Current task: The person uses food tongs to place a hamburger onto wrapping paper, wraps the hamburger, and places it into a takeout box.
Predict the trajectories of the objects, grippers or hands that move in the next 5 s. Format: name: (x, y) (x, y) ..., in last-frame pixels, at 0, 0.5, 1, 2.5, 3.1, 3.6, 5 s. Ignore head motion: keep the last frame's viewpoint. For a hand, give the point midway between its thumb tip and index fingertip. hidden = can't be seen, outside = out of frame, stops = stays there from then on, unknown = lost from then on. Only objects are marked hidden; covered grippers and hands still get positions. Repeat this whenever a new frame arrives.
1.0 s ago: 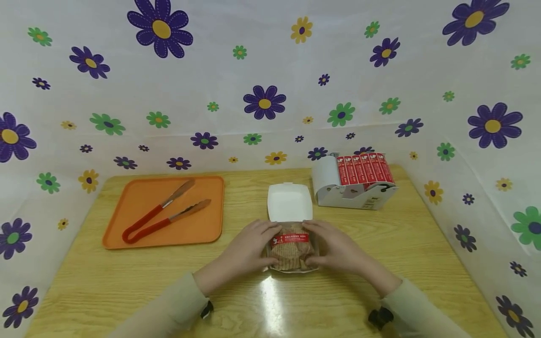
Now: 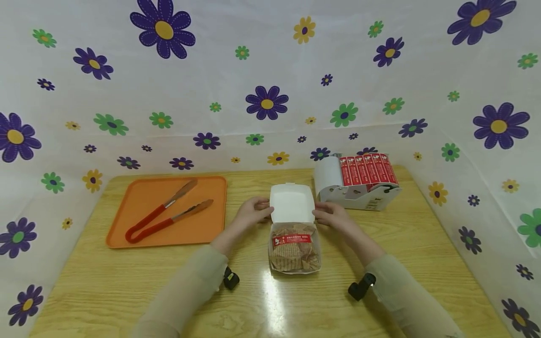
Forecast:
white and red clamshell takeout box: (294, 231) (294, 230) (295, 233) (295, 251) (296, 252) (297, 250) (293, 244)
left hand: (273, 203) (273, 197) (274, 193) (278, 251) (280, 255) (283, 255) (283, 244)
right hand: (314, 206) (317, 201) (321, 197) (320, 247) (315, 259) (314, 259) (313, 246)

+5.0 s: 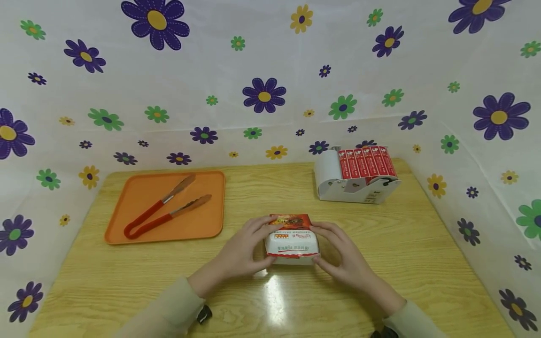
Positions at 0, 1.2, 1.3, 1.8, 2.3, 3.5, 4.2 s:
left hand: (281, 239) (277, 222) (277, 222) (276, 220) (278, 223) (282, 227) (283, 227)
right hand: (312, 240) (306, 226) (306, 226) (304, 226) (304, 222) (290, 223) (291, 221)

